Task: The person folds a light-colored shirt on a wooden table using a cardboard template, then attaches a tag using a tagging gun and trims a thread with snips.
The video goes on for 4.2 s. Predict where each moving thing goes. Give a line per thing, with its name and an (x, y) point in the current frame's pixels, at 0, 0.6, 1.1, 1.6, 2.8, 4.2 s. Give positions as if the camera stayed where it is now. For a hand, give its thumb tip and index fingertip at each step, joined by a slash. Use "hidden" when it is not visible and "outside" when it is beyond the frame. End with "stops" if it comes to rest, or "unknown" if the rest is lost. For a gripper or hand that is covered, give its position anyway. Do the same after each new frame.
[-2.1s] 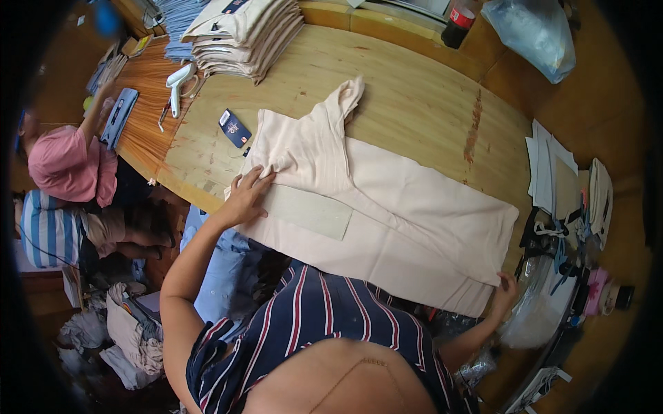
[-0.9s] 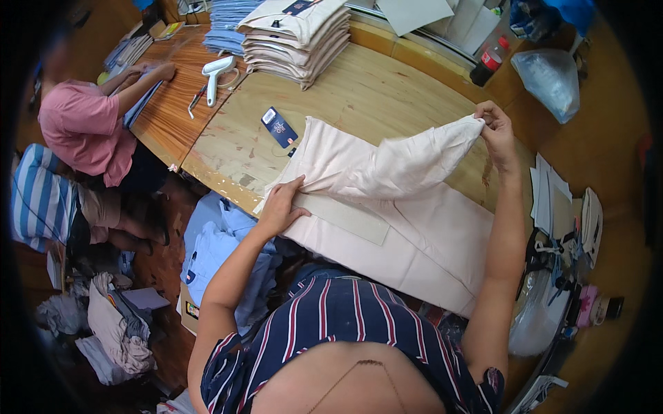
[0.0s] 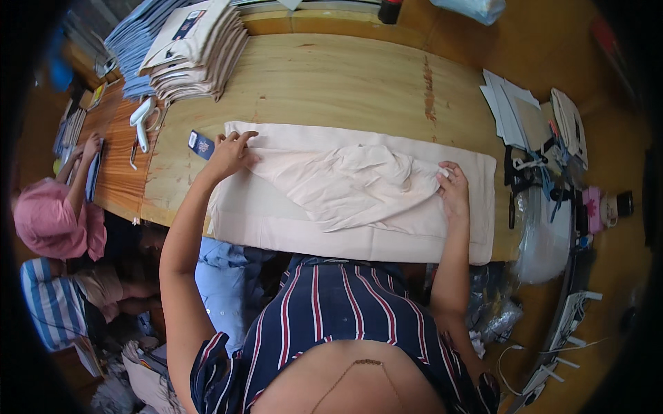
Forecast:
pale pink long-sleeved shirt: (350, 195) (361, 190) (359, 182) (374, 217) (369, 180) (375, 184)
left hand: (257, 161)/(255, 134) (258, 151)/(253, 130) (256, 255)/(252, 248) (203, 269)/(208, 252) (369, 135)/(364, 137) (354, 145)/(357, 151)
right hand: (436, 175)/(439, 166) (460, 160)/(469, 147) (460, 266)/(461, 242) (529, 250)/(528, 240) (359, 202)/(356, 178) (513, 212)/(521, 210)

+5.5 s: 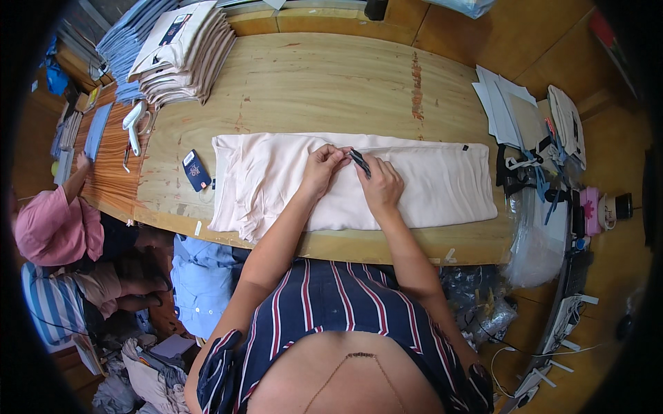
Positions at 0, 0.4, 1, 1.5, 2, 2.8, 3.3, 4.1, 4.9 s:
pale pink long-sleeved shirt: (350, 186) (361, 186) (342, 183) (315, 180) (316, 178) (350, 182) (337, 176) (291, 167) (286, 166)
black thread snips: (359, 161) (469, 172) (505, 232) stops
left hand: (338, 150)/(341, 155) (322, 189)/(323, 187) (223, 228)/(213, 210) (227, 223)/(221, 205) (224, 219)/(217, 198) (214, 221)/(212, 195) (263, 179)/(262, 155) (334, 128)/(343, 139) (385, 144)/(386, 131)
right hand: (359, 166)/(366, 157) (459, 174)/(469, 171) (425, 143)/(428, 126) (344, 62)/(348, 58) (301, 64)/(303, 55) (458, 180)/(452, 178) (456, 200)/(471, 189) (354, 194)/(346, 177) (395, 152)/(395, 148)

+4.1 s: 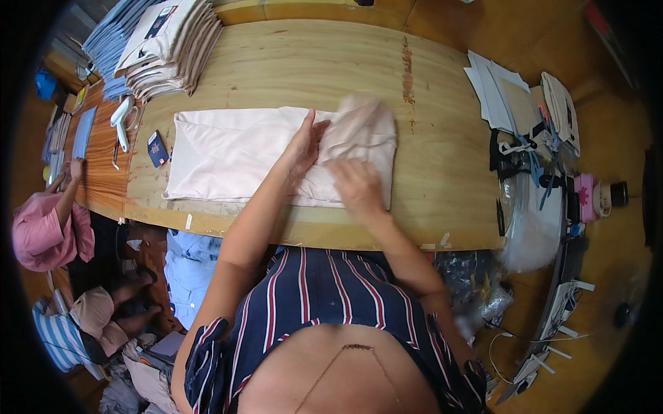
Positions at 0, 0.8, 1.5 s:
left hand: (323, 114)/(333, 125) (376, 129)/(377, 116) (392, 171)/(398, 136)
right hand: (345, 180)/(336, 163) (386, 136)/(385, 132) (422, 157)/(416, 143)

